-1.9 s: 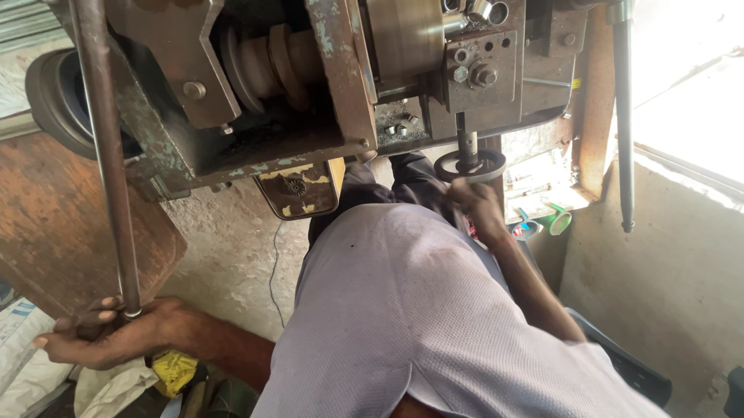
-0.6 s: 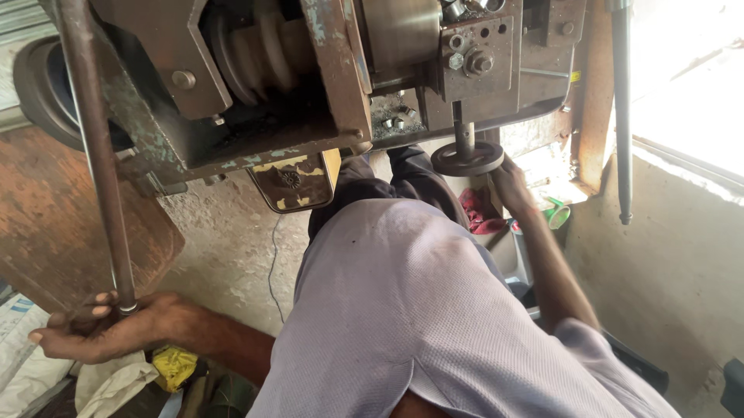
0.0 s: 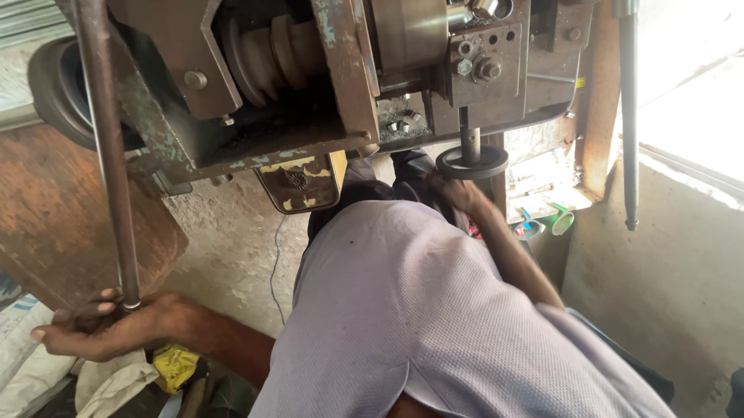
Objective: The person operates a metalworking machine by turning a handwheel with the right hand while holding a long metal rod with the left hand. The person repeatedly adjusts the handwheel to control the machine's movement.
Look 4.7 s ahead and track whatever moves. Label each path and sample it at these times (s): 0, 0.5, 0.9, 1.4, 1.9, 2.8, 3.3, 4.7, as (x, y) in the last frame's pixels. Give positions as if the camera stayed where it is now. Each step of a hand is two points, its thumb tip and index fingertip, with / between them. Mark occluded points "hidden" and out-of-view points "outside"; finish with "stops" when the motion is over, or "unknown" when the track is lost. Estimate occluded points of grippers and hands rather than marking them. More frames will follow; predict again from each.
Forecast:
left hand: (45, 344)/(70, 310) (48, 337)/(76, 309) (48, 335)/(75, 307) (49, 335)/(77, 309) (62, 341)/(74, 305) (49, 338)/(77, 310) stops
right hand: (440, 178)/(440, 172) (481, 164)/(467, 179) (535, 145)/(488, 153) (473, 167)/(461, 174) (447, 184)/(444, 182) (478, 164)/(465, 179) (538, 142)/(492, 155) (474, 188)/(467, 189)

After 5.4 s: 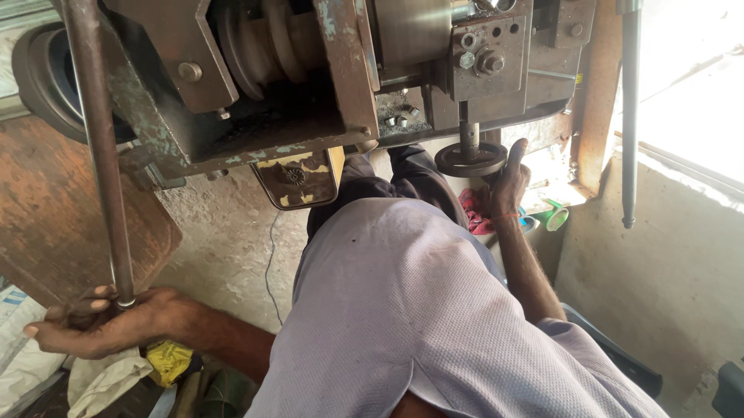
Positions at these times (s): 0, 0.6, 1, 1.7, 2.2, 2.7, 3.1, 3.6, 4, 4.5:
right hand: (528, 142)/(486, 151) (479, 175)/(481, 161) (490, 181)/(477, 183) (474, 183)/(471, 170) (518, 152)/(480, 161) (531, 141)/(486, 149) (437, 172)/(435, 170) (448, 170)/(446, 166) (461, 180)/(455, 183) (508, 154)/(475, 160)

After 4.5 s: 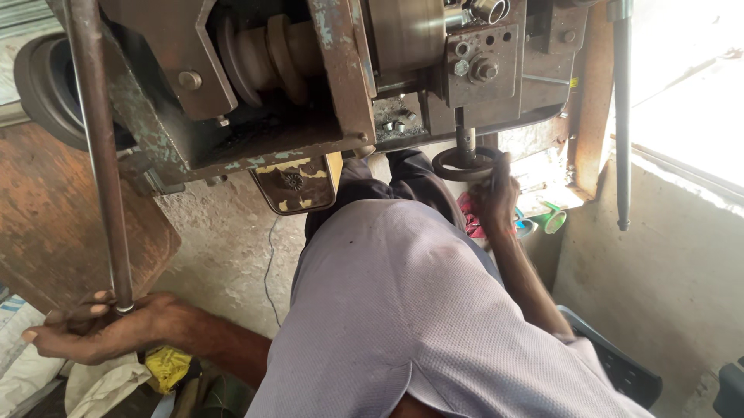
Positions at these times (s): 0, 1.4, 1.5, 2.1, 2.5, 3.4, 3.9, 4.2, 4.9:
left hand: (38, 342)/(68, 316) (45, 342)/(66, 312) (53, 342)/(70, 312) (40, 341)/(73, 315) (41, 347)/(77, 321) (46, 342)/(72, 314) (44, 343)/(71, 311) (34, 349)/(78, 324) (40, 346)/(75, 320)
right hand: (506, 157)/(474, 164) (432, 191)/(437, 193) (444, 169)/(447, 165) (466, 167)/(461, 159) (521, 151)/(481, 157) (445, 174)/(447, 172) (439, 186)/(431, 181) (439, 175)/(438, 171) (515, 161)/(480, 159)

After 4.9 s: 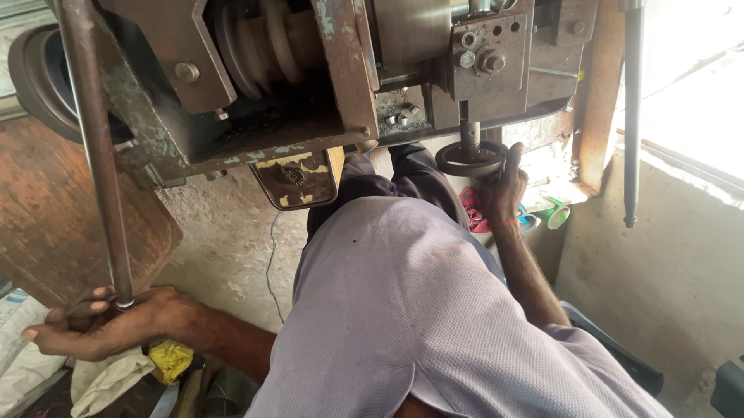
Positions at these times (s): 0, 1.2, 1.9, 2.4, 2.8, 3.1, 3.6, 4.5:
left hand: (39, 340)/(75, 314) (76, 311)/(29, 316) (40, 338)/(78, 315) (38, 343)/(69, 311) (44, 339)/(70, 310) (44, 340)/(79, 312) (51, 338)/(71, 307) (36, 338)/(71, 310)
right hand: (521, 154)/(485, 152) (493, 178)/(480, 177) (484, 174)/(479, 166) (522, 149)/(485, 153) (536, 141)/(493, 150) (509, 155)/(483, 180) (474, 182)/(463, 185) (450, 174)/(446, 173)

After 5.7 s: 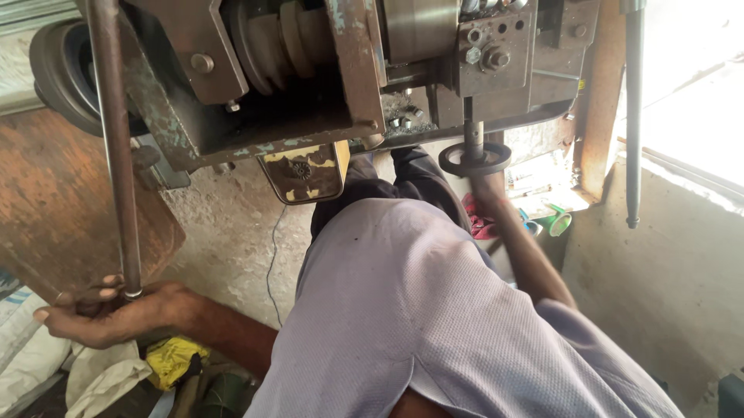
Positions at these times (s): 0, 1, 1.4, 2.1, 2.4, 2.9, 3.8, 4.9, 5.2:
left hand: (45, 318)/(72, 294) (44, 318)/(76, 294) (47, 321)/(89, 299) (47, 321)/(76, 293) (47, 316)/(74, 293) (45, 324)/(77, 297) (49, 322)/(83, 297) (58, 327)/(76, 297) (43, 320)/(82, 295)
right hand: (466, 160)/(464, 167) (457, 157)/(456, 157) (533, 147)/(492, 155) (450, 161)/(451, 172) (493, 175)/(480, 174) (447, 165)/(454, 155) (538, 144)/(495, 152) (458, 164)/(445, 157) (434, 173)/(438, 176)

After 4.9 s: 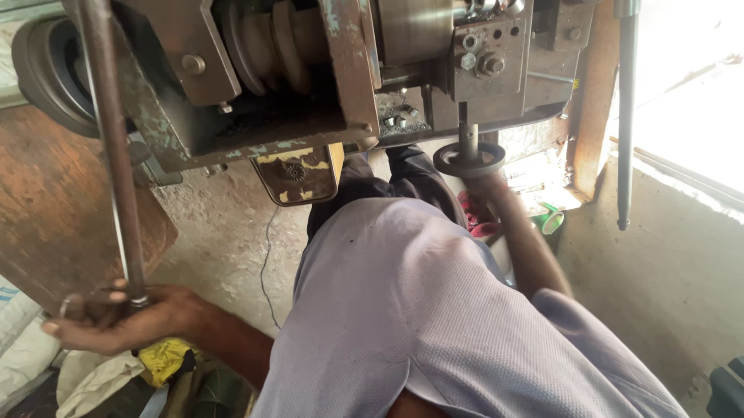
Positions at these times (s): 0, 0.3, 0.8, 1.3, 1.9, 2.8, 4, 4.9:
left hand: (54, 338)/(72, 307) (39, 332)/(78, 305) (41, 331)/(78, 304) (43, 331)/(80, 305) (46, 333)/(74, 304) (40, 335)/(78, 310) (48, 330)/(76, 302) (42, 332)/(77, 302)
right hand: (455, 166)/(442, 159) (430, 175)/(435, 178) (486, 161)/(463, 180) (531, 143)/(488, 153) (481, 163)/(473, 161) (467, 162)/(461, 158) (431, 168)/(431, 163) (478, 184)/(464, 191)

